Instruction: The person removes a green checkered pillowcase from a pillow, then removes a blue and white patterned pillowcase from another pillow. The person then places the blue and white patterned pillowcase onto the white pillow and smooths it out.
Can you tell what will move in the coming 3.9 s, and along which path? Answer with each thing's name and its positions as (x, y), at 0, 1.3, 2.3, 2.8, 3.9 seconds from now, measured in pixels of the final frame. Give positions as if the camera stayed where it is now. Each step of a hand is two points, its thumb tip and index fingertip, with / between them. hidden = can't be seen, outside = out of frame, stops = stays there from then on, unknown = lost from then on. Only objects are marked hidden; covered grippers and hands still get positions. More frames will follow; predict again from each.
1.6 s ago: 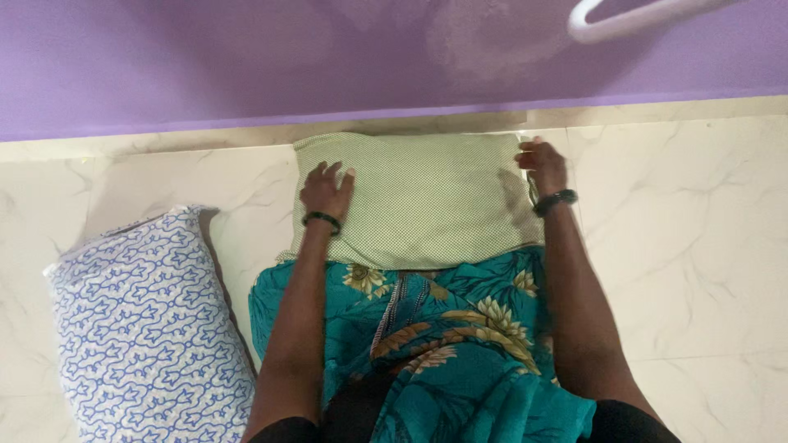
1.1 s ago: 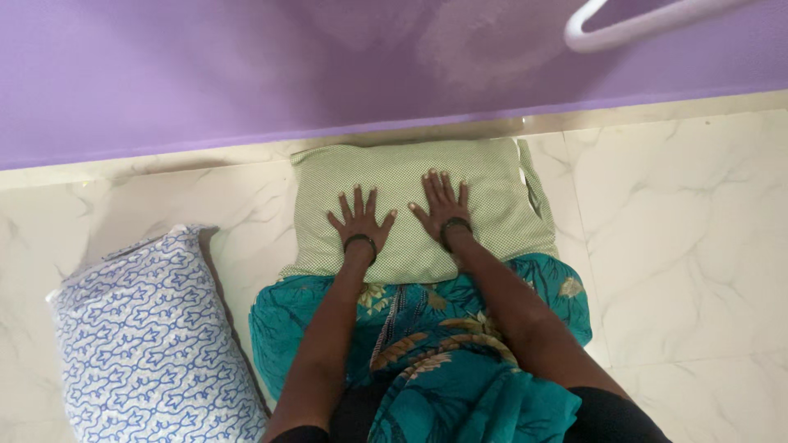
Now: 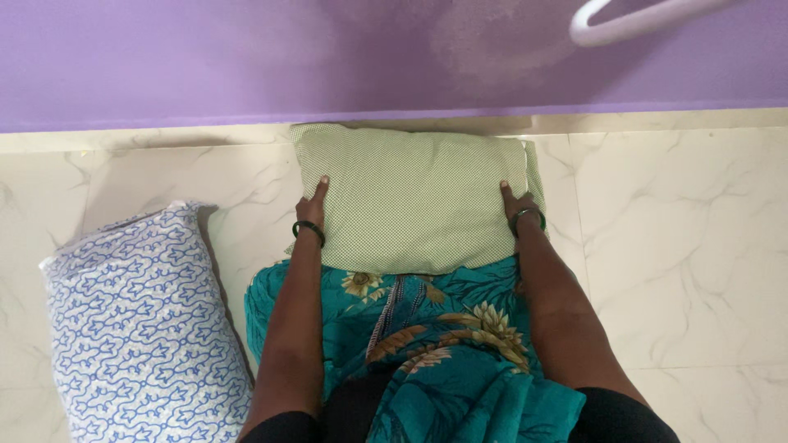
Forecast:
green checkered pillow: (416, 199) (40, 303) (36, 379) stops
blue and white patterned pillowcase: (143, 330) (143, 330) (143, 330) (166, 329) (268, 248)
left hand: (328, 176)/(312, 195) (17, 399)/(27, 408) (184, 304)/(157, 306) (191, 296)/(143, 290) (247, 298)/(206, 299)
right hand: (501, 181)/(530, 196) (507, 178)/(502, 187) (429, 219)/(425, 218) (435, 252)/(440, 245) (450, 218)/(447, 216)

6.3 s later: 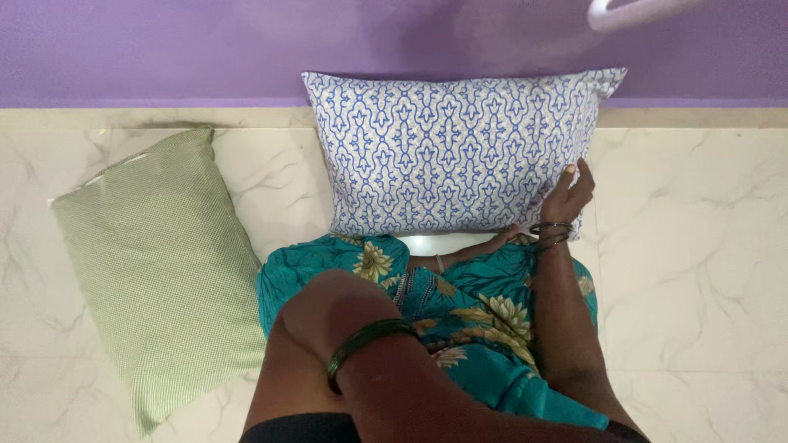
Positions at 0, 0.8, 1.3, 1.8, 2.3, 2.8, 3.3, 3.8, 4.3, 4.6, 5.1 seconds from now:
blue and white patterned pillowcase: (456, 154) (453, 157) (437, 172) (432, 181) (426, 203) (425, 201) (418, 196) (404, 181) (386, 195) (382, 195) (385, 180)
white pillow: hidden hidden hidden hidden hidden hidden (535, 197) (492, 191) (487, 220) (478, 227) (492, 194)
left hand: outside (363, 147)/(330, 131) (326, 171)/(334, 174) (264, 164)/(270, 151) (303, 195)/(291, 190) (312, 195)/(296, 188) (451, 257)/(452, 204) (411, 232)/(415, 215) (399, 270)/(399, 261) (381, 271)/(379, 257) (393, 235)/(395, 211)
right hand: (568, 171)/(579, 165) (569, 158)/(579, 165) (569, 156)/(550, 187) (644, 176)/(594, 157) (533, 201)/(541, 190) (532, 288)/(545, 273) (506, 256)/(513, 250) (499, 239)/(502, 234) (561, 153)/(569, 131) (586, 157)/(534, 143) (501, 231)/(531, 200)

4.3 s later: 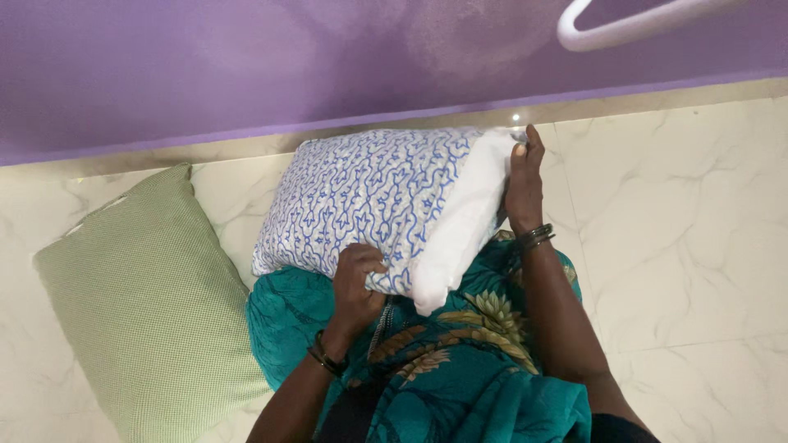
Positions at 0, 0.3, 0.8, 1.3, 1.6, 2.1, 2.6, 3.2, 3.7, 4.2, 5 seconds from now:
blue and white patterned pillowcase: (362, 206) (359, 207) (360, 192) (386, 203) (405, 204) (403, 195) (406, 190) (402, 199) (392, 204) (388, 195) (404, 178)
white pillow: (462, 219) (455, 227) (463, 193) (508, 204) (529, 215) (544, 226) (548, 207) (574, 202) (596, 190) (587, 173) (569, 223)
left hand: (382, 277)/(381, 268) (365, 280)/(361, 267) (373, 243)/(371, 220) (440, 260)/(431, 215) (327, 212)/(298, 195) (271, 218)/(270, 218) (256, 215)/(264, 203) (219, 210)/(209, 204) (178, 204)/(163, 202) (175, 181)/(171, 184) (258, 183)/(277, 168)
right hand: (522, 148)/(529, 127) (550, 150)/(501, 142) (478, 228)/(503, 196) (477, 251)/(520, 196) (514, 250)/(531, 206) (533, 233)/(541, 203) (561, 193)/(541, 189) (603, 183)/(565, 184) (653, 165)/(613, 171) (648, 141)/(616, 152) (576, 177)/(582, 135)

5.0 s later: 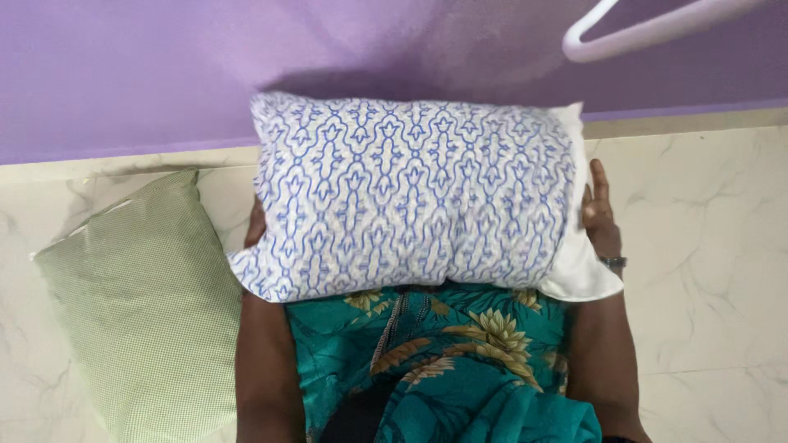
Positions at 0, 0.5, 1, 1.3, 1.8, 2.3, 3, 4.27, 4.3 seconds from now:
blue and white patterned pillowcase: (412, 194) (404, 223) (364, 236) (371, 220) (392, 181) (395, 182) (404, 222) (355, 249) (358, 246)
white pillow: (576, 246) (577, 191) (570, 223) (553, 203) (527, 160) (528, 155) (547, 212) (546, 225) (543, 222)
left hand: (266, 194)/(285, 179) (256, 204)/(279, 197) (129, 242)/(176, 232) (181, 215)/(214, 203) (318, 228)/(300, 227) (335, 260)/(318, 249) (282, 231)/(272, 235) (157, 227)/(166, 256) (164, 224)/(174, 250)
right hand: (585, 201)/(591, 159) (578, 194)/(572, 175) (672, 189)/(643, 215) (644, 180)/(621, 181) (524, 219)/(543, 206) (507, 245)/(530, 231) (566, 231)/(567, 228) (654, 195)/(640, 197) (650, 196)/(635, 196)

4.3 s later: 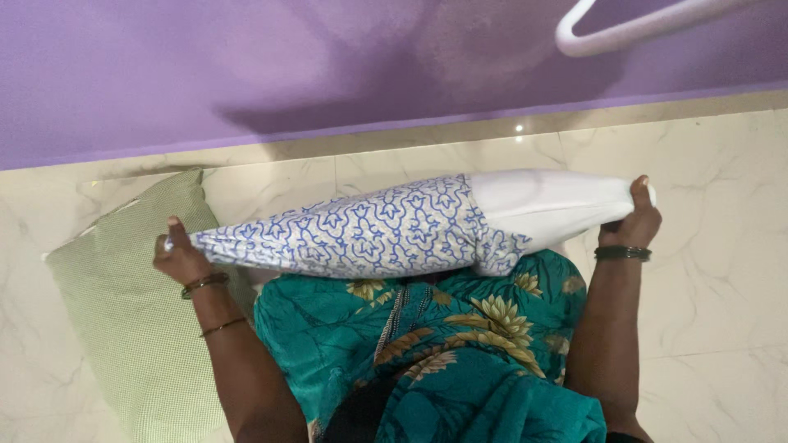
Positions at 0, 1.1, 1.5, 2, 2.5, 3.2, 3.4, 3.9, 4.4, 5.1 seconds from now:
blue and white patterned pillowcase: (359, 234) (368, 205) (359, 186) (357, 211) (349, 221) (296, 242) (277, 248) (337, 186) (337, 192) (369, 175)
white pillow: (539, 204) (528, 193) (522, 171) (527, 219) (507, 222) (503, 229) (492, 232) (483, 159) (480, 163) (488, 169)
left hand: (171, 218)/(181, 243) (262, 196)/(301, 183) (261, 190)/(253, 158) (234, 181)/(254, 200) (281, 202)/(242, 202) (141, 254)/(147, 241) (130, 259)/(144, 250) (336, 209)/(306, 193) (354, 256)/(324, 236) (319, 225)/(306, 221)
right hand: (643, 177)/(629, 179) (597, 167)/(573, 139) (563, 174)/(581, 133) (577, 208)/(579, 202) (548, 235)/(571, 186) (650, 196)/(643, 214) (669, 189)/(653, 211) (539, 171)/(557, 174) (538, 176)/(538, 207) (565, 174)/(567, 176)

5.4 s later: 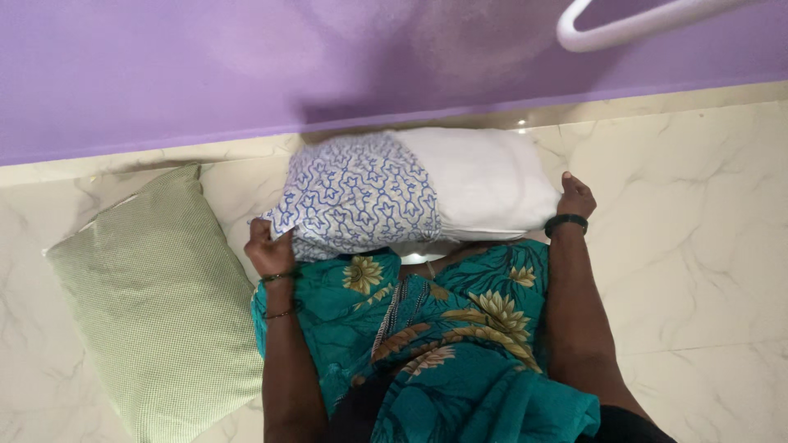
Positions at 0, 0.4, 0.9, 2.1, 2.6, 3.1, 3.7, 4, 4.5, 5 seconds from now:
blue and white patterned pillowcase: (352, 199) (276, 229) (212, 253) (242, 229) stops
white pillow: (474, 182) (439, 204) (444, 203) (427, 196) (423, 217) (428, 224) (408, 201) (410, 202) (420, 177) (411, 182)
left hand: (288, 224)/(276, 228) (183, 243)/(177, 266) (122, 283)/(93, 297) (293, 225)/(278, 204) (319, 225)/(303, 218) (261, 204)/(273, 213) (323, 195)/(302, 176) (356, 266)/(327, 224) (317, 220)/(292, 194) (320, 205)/(305, 203)
right hand: (566, 170)/(569, 176) (592, 182)/(594, 187) (589, 185)/(580, 199) (554, 180)/(576, 155) (511, 176)/(527, 158) (589, 162)/(590, 167) (499, 178)/(517, 158) (510, 208)/(534, 202) (529, 198)/(547, 161) (513, 175)/(524, 168)

